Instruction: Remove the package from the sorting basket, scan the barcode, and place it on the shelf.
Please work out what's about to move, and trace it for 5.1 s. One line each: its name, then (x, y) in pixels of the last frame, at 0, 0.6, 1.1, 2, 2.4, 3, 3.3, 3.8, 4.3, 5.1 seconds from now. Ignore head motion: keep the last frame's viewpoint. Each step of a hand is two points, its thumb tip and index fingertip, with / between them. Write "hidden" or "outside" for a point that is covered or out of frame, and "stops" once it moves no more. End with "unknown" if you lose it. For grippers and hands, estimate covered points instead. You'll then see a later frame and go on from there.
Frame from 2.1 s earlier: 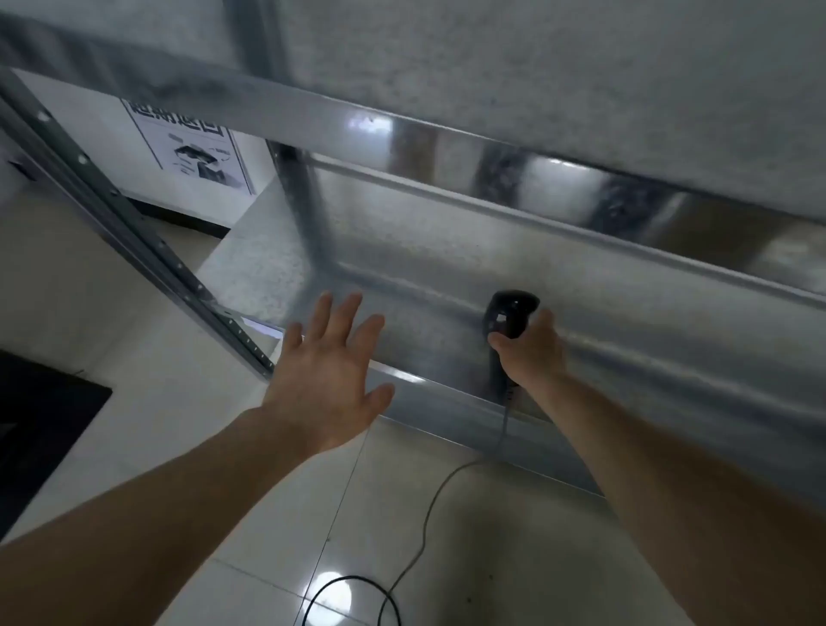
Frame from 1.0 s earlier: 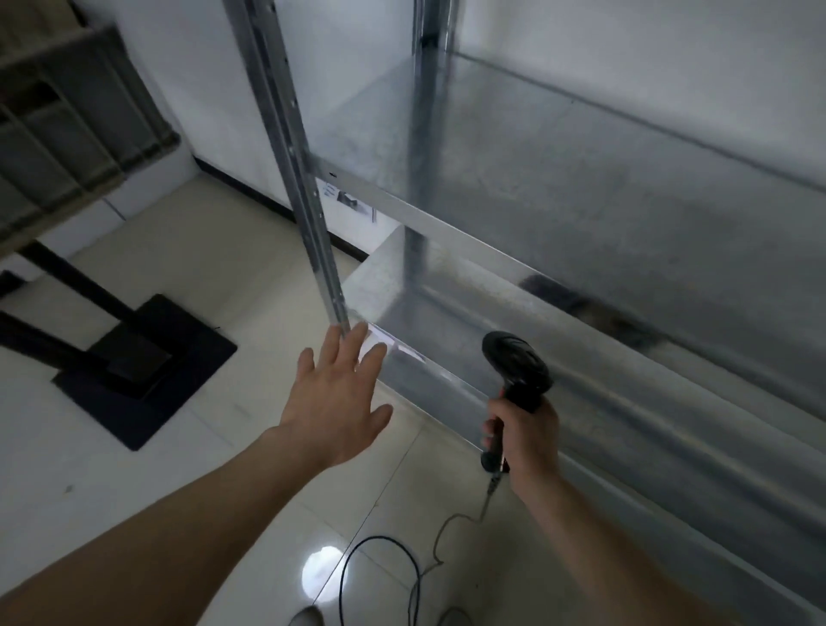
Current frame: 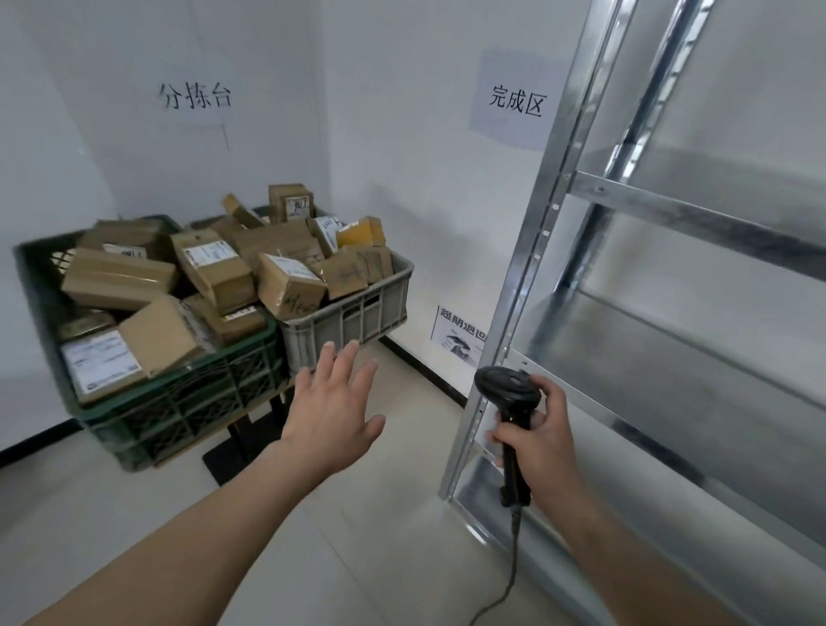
black corded barcode scanner: (511, 407) (356, 325) (285, 260) (271, 251) (274, 250) (261, 242) (248, 239) (230, 233) (221, 224) (275, 206)
long narrow cardboard package with white label: (213, 268) (213, 268) (213, 268) (213, 260) (224, 255) (224, 250) (216, 243) (210, 232) (209, 225) (278, 194)
left hand: (384, 411)/(370, 356) (262, 353)/(241, 299) (225, 267)/(194, 246) (252, 262)/(186, 266) (248, 269)/(201, 248) (220, 262)/(190, 237) (194, 260)/(186, 227) (175, 246)/(177, 209) (167, 239)/(175, 201) (240, 214)/(250, 175)
right hand: (494, 436)/(520, 382) (338, 349)/(351, 291) (264, 278)/(281, 234) (251, 265)/(271, 231) (262, 270)/(271, 232) (242, 260)/(257, 223) (234, 258)/(241, 216) (218, 254)/(226, 208) (210, 248)/(216, 199) (256, 226)/(276, 174)

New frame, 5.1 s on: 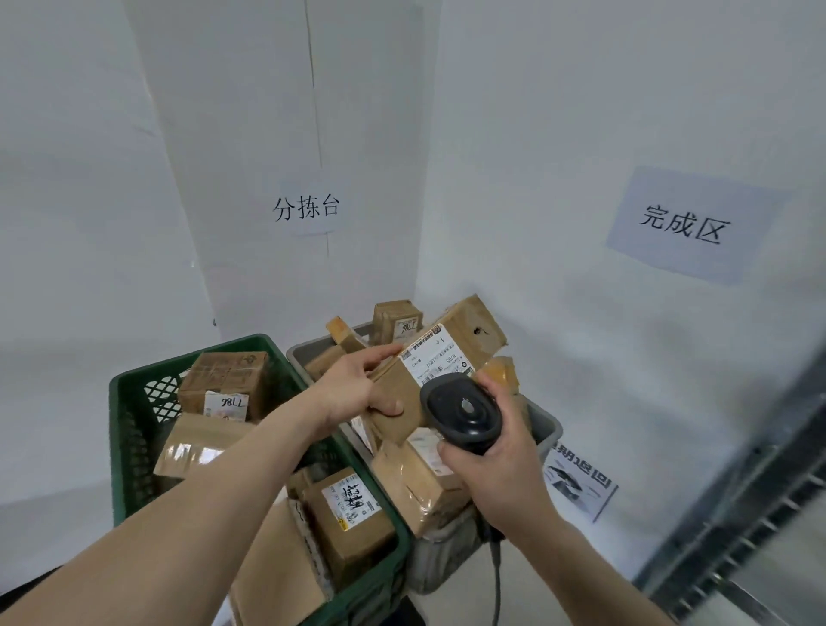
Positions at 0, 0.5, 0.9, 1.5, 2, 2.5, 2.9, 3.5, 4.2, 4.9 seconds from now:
black corded barcode scanner: (463, 422) (730, 439) outside outside outside outside outside outside outside outside
long narrow cardboard package with white label: (432, 365) (686, 361) outside outside outside outside outside outside outside outside
left hand: (400, 412)/(407, 349) (642, 420)/(626, 350) outside outside outside outside outside outside outside outside
right hand: (434, 450)/(467, 376) (673, 451)/(756, 383) outside outside outside outside outside outside outside outside

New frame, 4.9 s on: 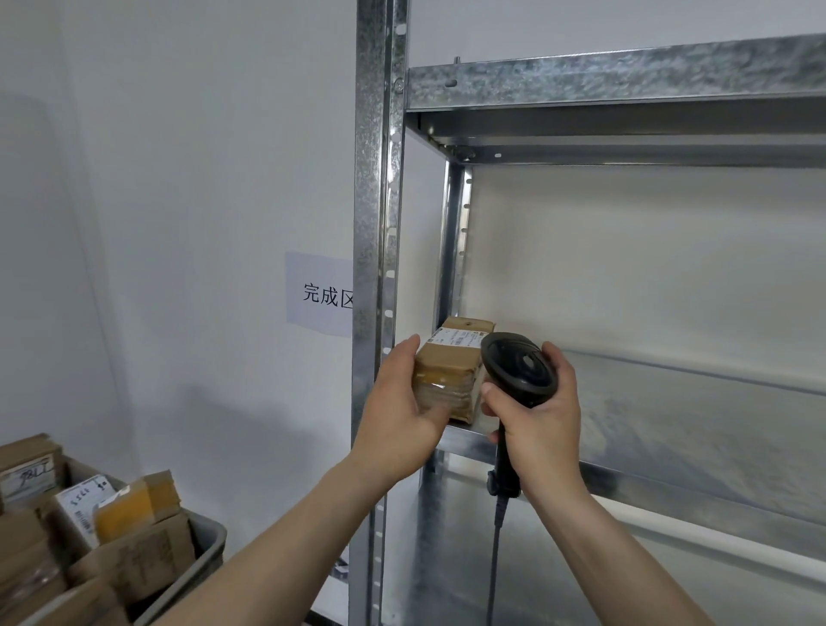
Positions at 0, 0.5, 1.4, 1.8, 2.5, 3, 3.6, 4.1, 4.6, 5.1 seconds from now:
black corded barcode scanner: (519, 381) (371, 468) outside outside (9, 603) outside outside outside outside outside
left hand: (443, 401)/(417, 335) (255, 486)/(243, 408) outside outside outside outside outside outside outside outside
right hand: (476, 384)/(535, 336) (326, 492)/(387, 410) outside outside outside/(32, 534) outside outside outside outside outside

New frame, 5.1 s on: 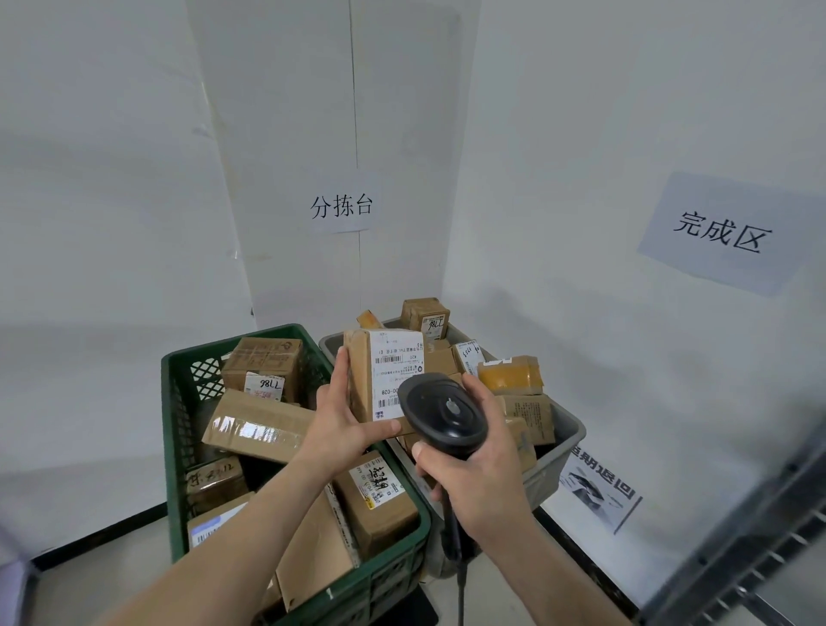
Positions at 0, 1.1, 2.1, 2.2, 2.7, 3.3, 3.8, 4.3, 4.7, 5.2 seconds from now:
black corded barcode scanner: (444, 426) outside hidden hidden hidden hidden hidden hidden hidden hidden
cardboard package with white label and handwriting on its end: (386, 378) outside outside outside hidden hidden hidden hidden hidden outside
left hand: (408, 426)/(343, 343) outside outside outside unknown
right hand: (405, 453)/(453, 368) outside unknown

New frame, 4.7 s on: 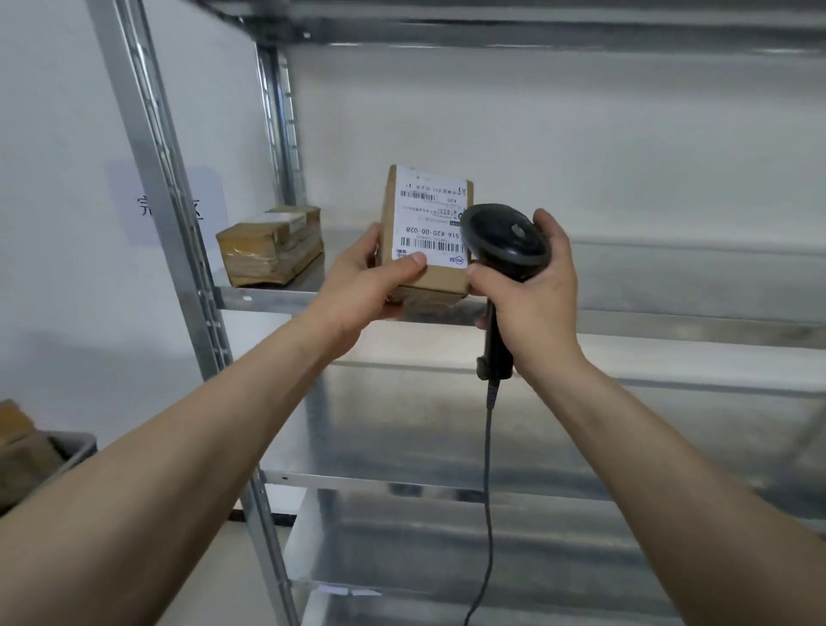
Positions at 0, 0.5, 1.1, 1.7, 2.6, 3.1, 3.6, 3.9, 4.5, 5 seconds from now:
black corded barcode scanner: (505, 253) (412, 238) (384, 242) (372, 234) (374, 233) (376, 235) (316, 274) (185, 310) outside outside
cardboard package with white label and handwriting on its end: (427, 236) (351, 242) (332, 259) (323, 251) (324, 248) (324, 242) (324, 242) (324, 242) hidden hidden
left hand: (423, 258)/(414, 233) (348, 228)/(325, 197) (319, 266)/(324, 244) (312, 255)/(317, 238) (316, 252)/(319, 218) (309, 279)/(302, 226) (208, 341)/(178, 284) (42, 429)/outside outside outside
right hand: (466, 272)/(532, 212) (379, 246)/(438, 206) (354, 250)/(406, 214) (345, 242)/(392, 211) (348, 241)/(394, 210) (342, 244)/(394, 200) (285, 300)/(308, 227) (138, 343)/(184, 254) outside outside

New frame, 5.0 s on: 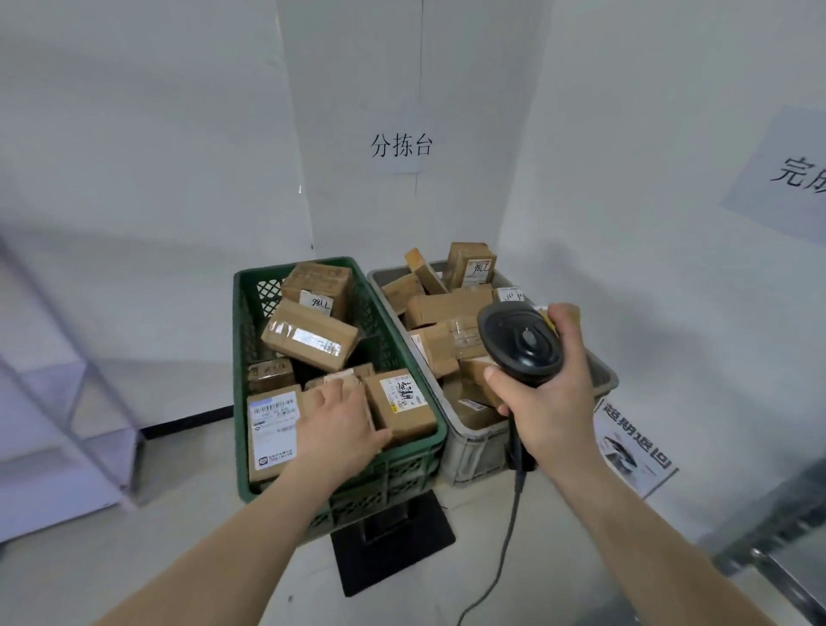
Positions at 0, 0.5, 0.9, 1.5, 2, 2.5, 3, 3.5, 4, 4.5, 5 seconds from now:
black corded barcode scanner: (520, 355) (509, 372) (504, 367) (510, 378) (494, 372) (545, 373) (612, 408) (652, 452) (675, 507) (788, 593) outside
cardboard package with label marked 3753: (338, 394) (342, 407) (371, 382) (397, 379) (435, 318) (480, 322) (519, 344) (542, 368) (543, 325) (655, 374) outside
left hand: (391, 428)/(360, 388) (381, 436)/(341, 414) (384, 404)/(354, 374) (404, 408)/(384, 359) (410, 342)/(424, 293) (453, 346)/(469, 292) (494, 374)/(500, 311) (508, 403)/(514, 321) (543, 401)/(486, 298) (637, 452)/(573, 326) outside
right hand: (478, 368)/(541, 300) (478, 391)/(526, 326) (473, 385)/(522, 320) (481, 400)/(522, 333) (468, 404)/(504, 320) (509, 405)/(549, 315) (575, 446)/(616, 340) (610, 488)/(668, 378) (613, 534)/(689, 424) (712, 602)/outside outside

